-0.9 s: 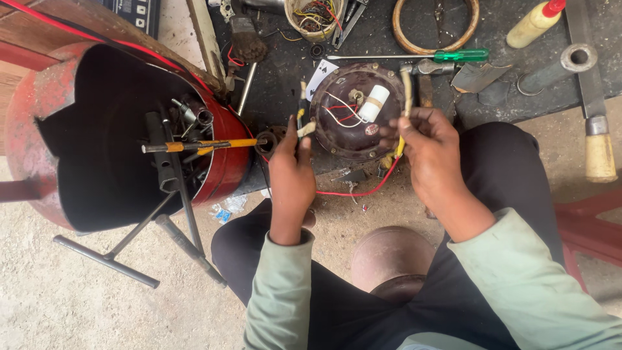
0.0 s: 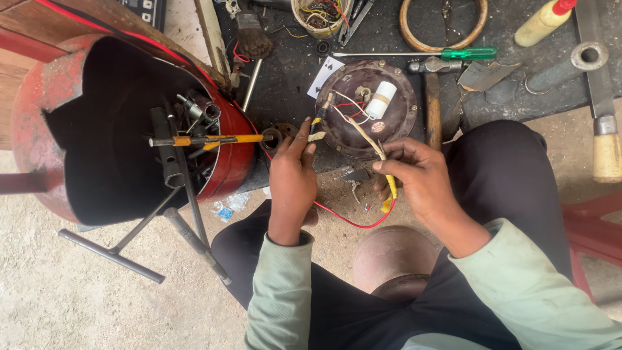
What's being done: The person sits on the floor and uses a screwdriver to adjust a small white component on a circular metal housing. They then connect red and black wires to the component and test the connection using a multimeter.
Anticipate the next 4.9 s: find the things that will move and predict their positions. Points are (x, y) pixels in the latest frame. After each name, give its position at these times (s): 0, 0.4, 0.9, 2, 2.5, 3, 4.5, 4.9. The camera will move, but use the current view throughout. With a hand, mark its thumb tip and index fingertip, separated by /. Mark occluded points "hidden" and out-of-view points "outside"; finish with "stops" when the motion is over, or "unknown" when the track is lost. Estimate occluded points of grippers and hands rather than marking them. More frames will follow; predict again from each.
black test probe with yellow tape: (320, 115) (320, 114) (320, 113) (340, 135) (350, 145) stops
yellow and cream test probe with red lead: (381, 156) (381, 154) (381, 153) (431, 133) (413, 158) (414, 155) (419, 153) (420, 154)
left hand: (312, 146)/(308, 117) (311, 145)/(307, 118) (312, 144)/(307, 117) (322, 162)/(324, 135) (328, 170)/(333, 146) stops
right hand: (379, 165)/(378, 155) (381, 164)/(380, 154) (379, 164)/(379, 154) (423, 147)/(431, 133) (409, 170)/(413, 158) (409, 165)/(414, 155) (414, 165)/(419, 152) (414, 165)/(419, 154)

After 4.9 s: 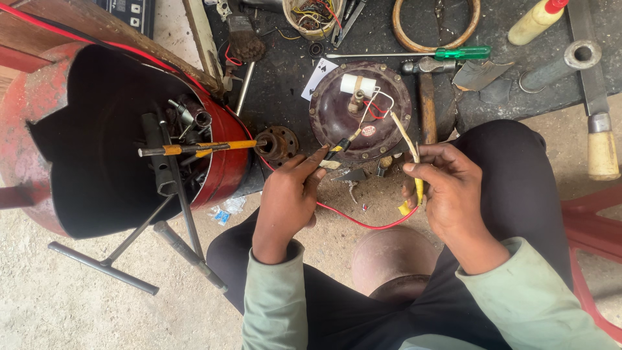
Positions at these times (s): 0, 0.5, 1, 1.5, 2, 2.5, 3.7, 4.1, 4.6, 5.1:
black test probe with yellow tape: (342, 145) (342, 144) (342, 144) (341, 144) (342, 144) (340, 144) (341, 145) (342, 144) (336, 138) (367, 149)
yellow and cream test probe with red lead: (415, 156) (419, 151) (413, 156) (415, 161) (415, 154) (415, 154) (416, 153) (425, 145) (432, 139) (347, 168)
left hand: (323, 171)/(326, 146) (322, 172)/(325, 147) (322, 172)/(327, 148) (321, 170)/(325, 146) (323, 171)/(326, 147) (322, 171)/(327, 148) (322, 174)/(326, 151) (323, 172)/(325, 149) (321, 167)/(318, 145) (372, 189)/(356, 168)
right hand: (409, 167)/(414, 155) (414, 165)/(419, 153) (408, 167)/(412, 157) (412, 174)/(415, 165) (411, 167)/(415, 157) (411, 166)/(416, 157) (412, 165)/(416, 156) (419, 159)/(423, 150) (423, 153)/(430, 141) (372, 197)/(366, 183)

